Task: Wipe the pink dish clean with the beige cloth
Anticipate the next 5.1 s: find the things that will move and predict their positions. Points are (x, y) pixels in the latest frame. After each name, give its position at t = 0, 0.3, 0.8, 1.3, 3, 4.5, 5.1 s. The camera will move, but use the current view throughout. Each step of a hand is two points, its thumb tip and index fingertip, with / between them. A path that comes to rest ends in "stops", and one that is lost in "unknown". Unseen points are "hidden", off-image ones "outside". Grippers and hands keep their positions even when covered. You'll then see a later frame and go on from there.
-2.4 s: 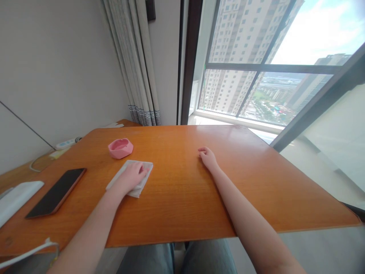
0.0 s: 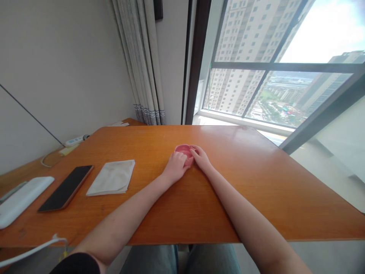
pink faceted dish: (184, 155) (185, 154) (183, 156) (183, 155) (183, 153) (173, 149) (176, 148)
beige cloth: (112, 177) (112, 177) (115, 177) (130, 177) (187, 157) (179, 158) (181, 157)
left hand: (189, 166)/(186, 163) (187, 165)/(188, 156) (112, 176)/(108, 168) (125, 166)/(120, 155) (179, 154)/(176, 147) (171, 153)/(168, 145) (174, 151)/(170, 148)
right hand: (190, 149)/(188, 146) (190, 151)/(188, 147) (191, 151)/(188, 148) (190, 150)/(188, 146) (181, 166)/(181, 161) (176, 161)/(176, 165) (178, 160)/(178, 163)

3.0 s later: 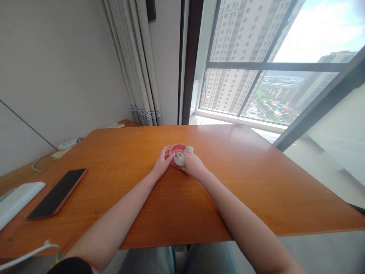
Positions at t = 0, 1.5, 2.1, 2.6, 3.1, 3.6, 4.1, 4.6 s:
pink faceted dish: (179, 154) (169, 150) stops
beige cloth: (182, 158) (175, 159) stops
left hand: (175, 154)/(172, 147) (166, 154)/(164, 146) (170, 151)/(166, 149) (171, 152)/(166, 151) (170, 154)/(167, 148) (172, 153)/(165, 146) stops
right hand: (177, 166)/(177, 161) (173, 162)/(172, 165) (174, 160)/(174, 163) stops

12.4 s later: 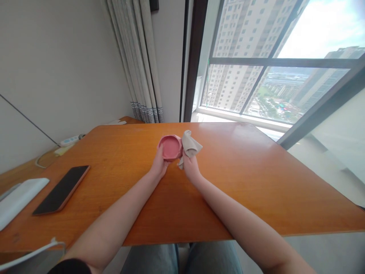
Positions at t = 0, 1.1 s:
pink faceted dish: (171, 148) (178, 151)
left hand: (164, 144)/(168, 142) (171, 147)/(169, 146)
right hand: (182, 150)/(180, 150) (189, 145)/(185, 145)

